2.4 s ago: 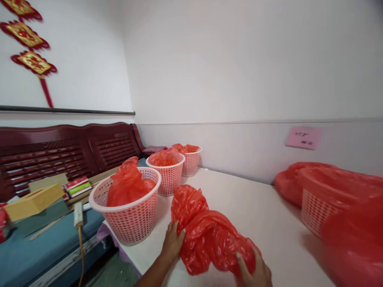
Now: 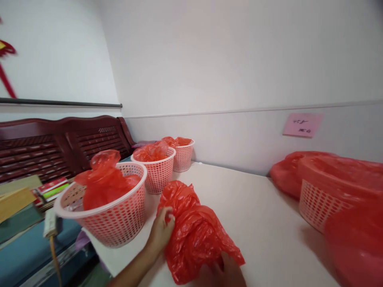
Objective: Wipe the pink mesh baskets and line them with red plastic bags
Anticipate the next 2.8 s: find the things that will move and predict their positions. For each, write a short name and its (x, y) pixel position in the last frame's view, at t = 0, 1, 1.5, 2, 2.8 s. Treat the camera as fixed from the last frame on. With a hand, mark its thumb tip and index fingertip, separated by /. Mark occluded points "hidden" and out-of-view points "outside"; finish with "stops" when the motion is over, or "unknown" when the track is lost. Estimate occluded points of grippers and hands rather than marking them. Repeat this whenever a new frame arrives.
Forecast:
crumpled red plastic bag: (194, 235) (170, 222) stops
pink mesh basket with bunched red bag: (108, 203) (112, 203) (115, 202) (116, 195) (115, 197)
pink mesh basket with bunched red bag: (155, 167) (154, 164) (161, 163) (162, 163) (158, 165)
left hand: (174, 214)/(175, 209) (87, 218)/(85, 208) (88, 215)/(85, 212) (93, 206)/(90, 205) (121, 253)/(120, 241)
right hand: (212, 257)/(213, 255) (161, 168)/(159, 160) (163, 163)/(165, 162) (164, 162)/(167, 160) (155, 174)/(151, 163)

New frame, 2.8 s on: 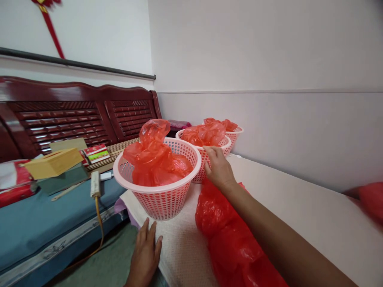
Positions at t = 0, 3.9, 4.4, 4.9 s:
crumpled red plastic bag: (233, 238) (255, 240) (262, 241) (272, 255)
right hand: (207, 162)/(202, 147) (256, 258)/(241, 241) (255, 258)/(241, 242) (254, 258)/(243, 247)

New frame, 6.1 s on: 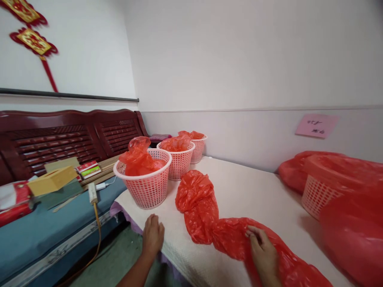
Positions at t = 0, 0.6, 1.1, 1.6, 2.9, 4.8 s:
crumpled red plastic bag: (224, 231) (220, 222) (233, 221) (238, 227) (251, 225) (223, 225)
left hand: (158, 223)/(157, 217) (147, 214)/(143, 209) (149, 214)/(145, 213) unknown
right hand: (249, 232)/(247, 228) (229, 227)/(226, 227) (234, 228)/(229, 231) (240, 234)/(233, 233) (250, 238)/(242, 233) unknown

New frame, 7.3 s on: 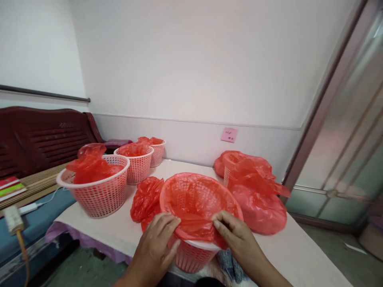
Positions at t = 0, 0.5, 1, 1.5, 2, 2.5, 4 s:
pink mesh basket: (197, 224) (201, 223) (200, 225) (204, 229) (211, 215) stops
red plastic liner bag: (199, 206) (201, 205) (200, 209) (205, 211) (218, 218) (212, 209) (197, 226)
left hand: (177, 240)/(182, 221) (166, 208)/(175, 201) (154, 187)/(160, 184) (168, 178)/(173, 174) (165, 173)/(178, 175) (203, 207)/(190, 189) (182, 196)/(183, 196)
right hand: (213, 218)/(215, 230) (220, 209)/(221, 218) (239, 207)/(238, 215) (243, 208)/(248, 218) (267, 191)/(265, 196) (209, 266)/(205, 271) (216, 260)/(211, 219)

